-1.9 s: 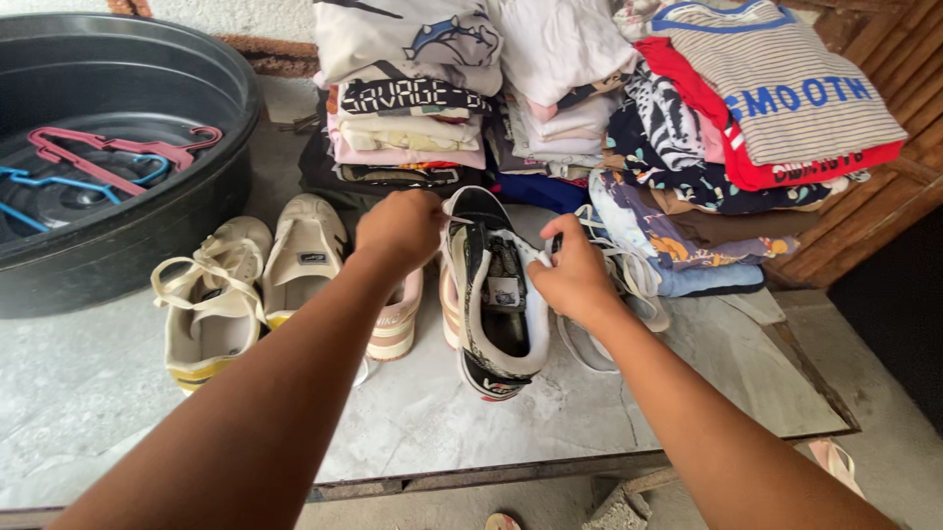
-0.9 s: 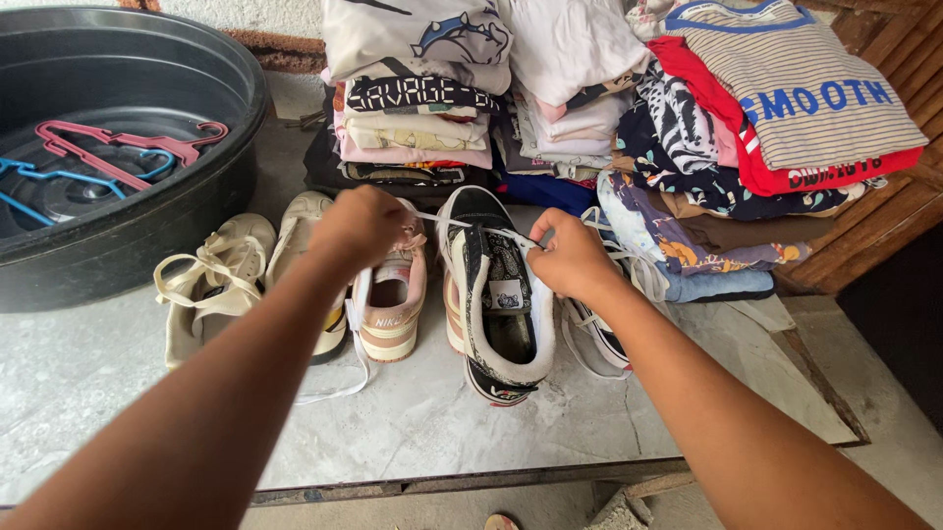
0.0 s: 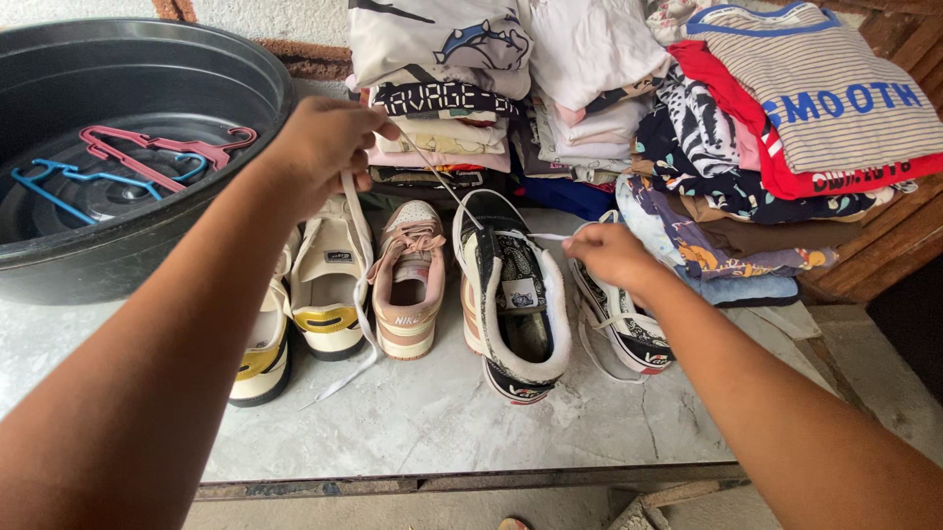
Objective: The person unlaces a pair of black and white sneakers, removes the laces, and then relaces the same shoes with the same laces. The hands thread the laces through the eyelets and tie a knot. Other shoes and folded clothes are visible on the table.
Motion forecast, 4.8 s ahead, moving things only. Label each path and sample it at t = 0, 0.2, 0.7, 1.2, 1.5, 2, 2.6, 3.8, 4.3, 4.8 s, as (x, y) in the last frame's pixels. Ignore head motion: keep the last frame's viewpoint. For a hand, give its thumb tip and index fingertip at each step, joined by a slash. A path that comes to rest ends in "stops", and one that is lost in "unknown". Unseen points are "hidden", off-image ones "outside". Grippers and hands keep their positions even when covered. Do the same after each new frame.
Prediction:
white shoelace: (449, 191) (461, 201) (465, 161) (572, 165) (602, 163) (601, 144) (562, 244) (534, 285) (543, 270) (532, 262)
left hand: (374, 121)/(387, 144) (361, 114)/(372, 142) (418, 26)/(434, 36) (571, 165)/(537, 186) (587, 170)/(547, 184) (521, 98)/(513, 132) (597, 179)/(607, 197) (551, 309)/(556, 318) (493, 262)/(521, 260) (549, 271)/(558, 284)
right hand: (567, 247)/(569, 253) (590, 238)/(592, 247) (639, 116)/(609, 110) (597, 157)/(591, 144) (635, 168)/(633, 181) (708, 193)/(695, 219) (611, 167)/(608, 168) (555, 232)/(543, 242) (574, 271)/(546, 282) (556, 246)/(542, 264)

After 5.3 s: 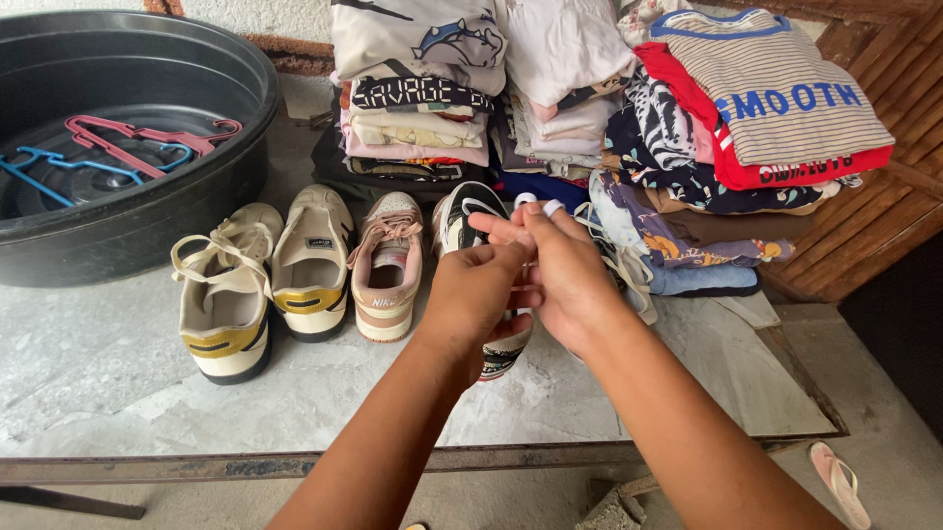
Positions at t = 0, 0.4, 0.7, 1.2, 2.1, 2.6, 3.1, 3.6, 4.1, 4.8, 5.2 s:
black and white Vans sneaker: (471, 238) (471, 238) (471, 238) (471, 238) (533, 245) (537, 276) (535, 269) (536, 266) (570, 303) stops
white shoelace: (525, 209) (522, 240) (514, 222) (441, 252) (413, 254) (339, 269) (381, 284) (451, 353) (396, 283) (484, 134) (445, 150)
left hand: (520, 239)/(530, 269) (509, 249)/(523, 271) (515, 254)/(529, 287) (348, 233)/(373, 247) (229, 176)/(248, 228) (40, 252)/(43, 280) (212, 215)/(218, 245) (408, 288)/(396, 323) (281, 235)/(272, 294) outside/(346, 36) unknown
right hand: (535, 206)/(517, 220) (534, 207)/(513, 230) (517, 220)/(505, 244) (509, 301)/(542, 295) (564, 257)/(581, 242) (565, 292)/(582, 277) (554, 290)/(568, 276) (519, 295)/(531, 279) (521, 241)/(505, 248) (528, 193)/(520, 190) (482, 74)/(481, 28)

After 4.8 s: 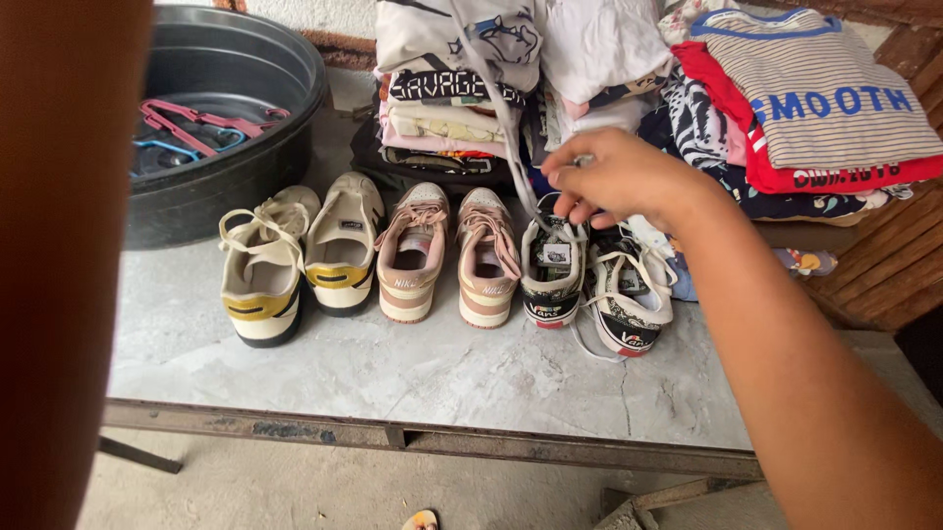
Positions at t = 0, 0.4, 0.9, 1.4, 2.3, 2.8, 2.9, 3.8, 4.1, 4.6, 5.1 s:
black and white Vans sneaker: (553, 265) (553, 265) (553, 265) (553, 265) (560, 248) stops
white shoelace: (498, 110) (460, 123) (414, 138) (488, 270) (368, 294) (257, 192) (270, 207) (508, 326) (522, 332) (512, 406) (500, 354)
right hand: (549, 179)/(544, 178) (502, 57)/(506, 16) (397, 102)/(388, 66) (462, 215)/(466, 210) (540, 297)/(547, 277) (541, 290)/(548, 271) (542, 292)/(548, 272) (500, 304)/(475, 311) (524, 292)/(507, 281) (507, 393)/(497, 392) (507, 367)/(524, 363)

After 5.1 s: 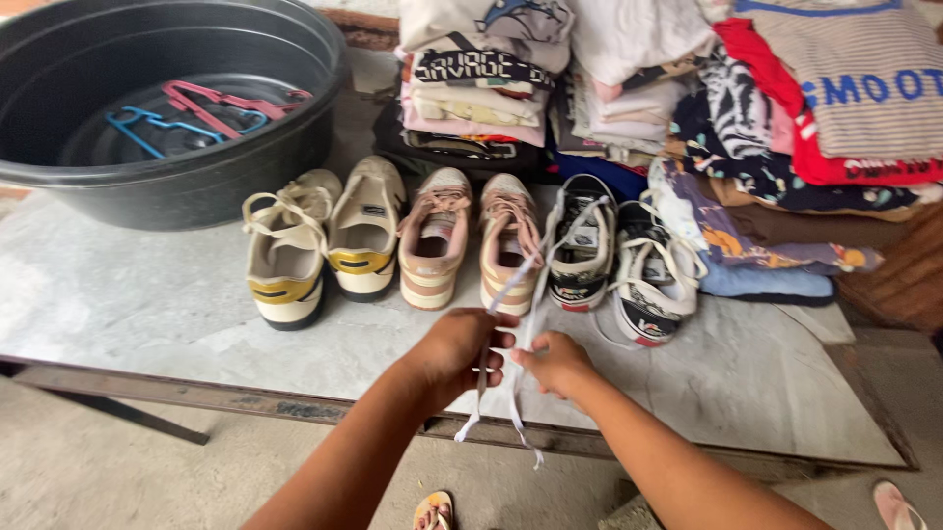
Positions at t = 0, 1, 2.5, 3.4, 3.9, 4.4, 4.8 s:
white shoelace: (511, 346) (583, 361) (588, 282) (636, 317) (645, 336) (651, 305) (655, 295)
left hand: (494, 320)/(515, 325) (557, 341)/(573, 364) (530, 149)/(549, 153) (607, 285)/(559, 266) (627, 305)/(649, 287) (617, 277)/(617, 283) (651, 312)/(623, 328)
right hand: (518, 358)/(535, 353) (606, 377)/(612, 393) (645, 372)/(607, 383) (648, 306)/(636, 311) (659, 293)/(636, 303) (681, 280)/(656, 267) (692, 260)/(695, 252)

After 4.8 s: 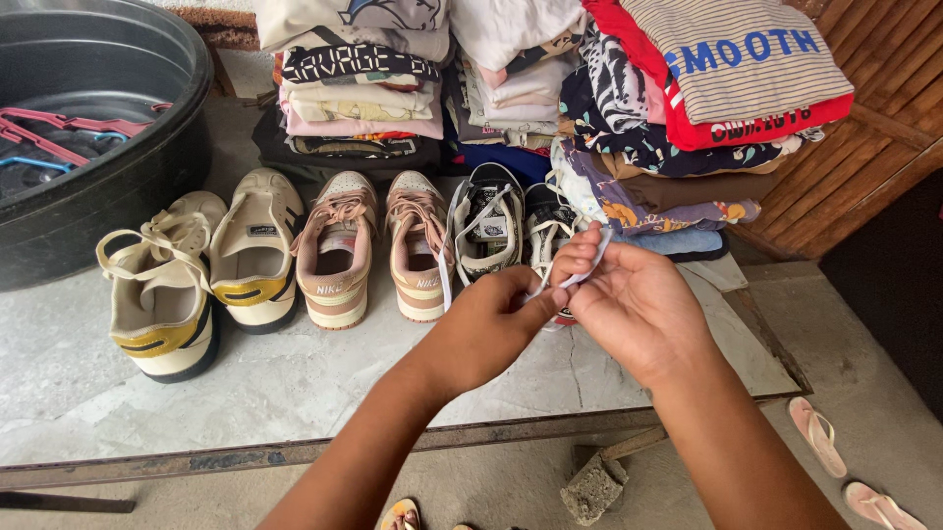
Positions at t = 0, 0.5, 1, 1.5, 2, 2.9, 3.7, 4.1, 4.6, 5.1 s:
white shoelace: (563, 280) (550, 276) (540, 299) (527, 300) (511, 266) (483, 247) (611, 229) (544, 347) (512, 323) (510, 301)
left hand: (558, 298)/(537, 316) (555, 295)/(562, 326) (491, 240)/(520, 272) (507, 229)/(521, 271) (567, 163)/(561, 221) (558, 194)/(557, 233) (459, 257)/(458, 266) (497, 298)/(502, 288) (490, 306)/(502, 297) (471, 299)/(478, 263)
right hand: (593, 241)/(594, 233) (559, 260)/(552, 270) (547, 260)/(531, 259) (538, 248)/(521, 258) (596, 168)/(548, 166) (574, 183)/(536, 193) (794, 193)/(776, 206) (562, 238)/(588, 251) (505, 246)/(499, 285) (494, 218)/(500, 247)

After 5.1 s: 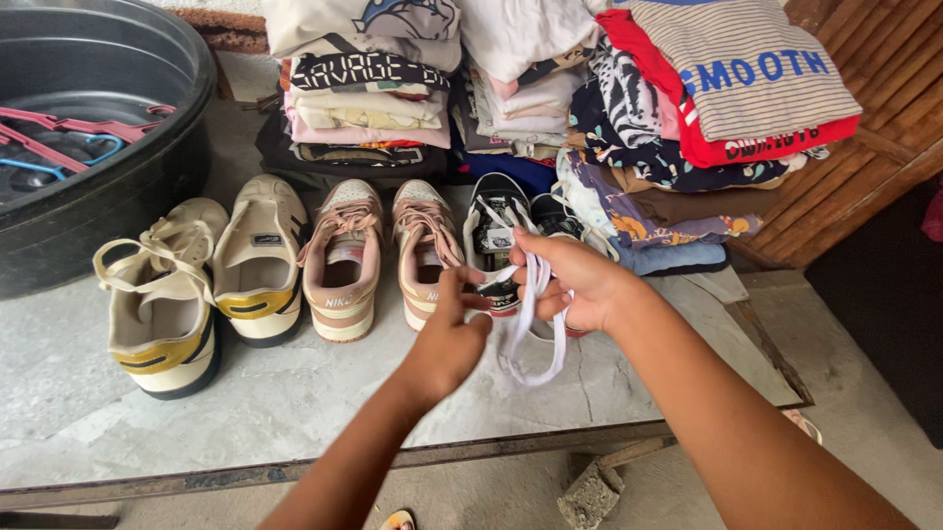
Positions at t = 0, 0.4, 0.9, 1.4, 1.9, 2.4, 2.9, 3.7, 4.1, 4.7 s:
white shoelace: (530, 317) (538, 313) (522, 281) (508, 209) (507, 264) (521, 289) (525, 284) (542, 290) (517, 381) (523, 357)
left hand: (493, 315)/(496, 277) (518, 206)/(548, 240) (486, 120)/(488, 121) (500, 92)/(510, 87) (513, 196)/(519, 242) (510, 281)/(527, 302) (452, 207)/(465, 219) (501, 224)/(525, 234) (493, 368)/(504, 385) (535, 345)/(545, 350)
right hand: (514, 232)/(520, 262) (521, 252)/(530, 286) (592, 262)/(541, 295) (501, 238)/(505, 213) (516, 219)/(495, 233) (528, 255)/(511, 274) (570, 225)/(550, 244) (532, 248)/(521, 263) (521, 371)/(514, 392) (537, 313)/(518, 318)

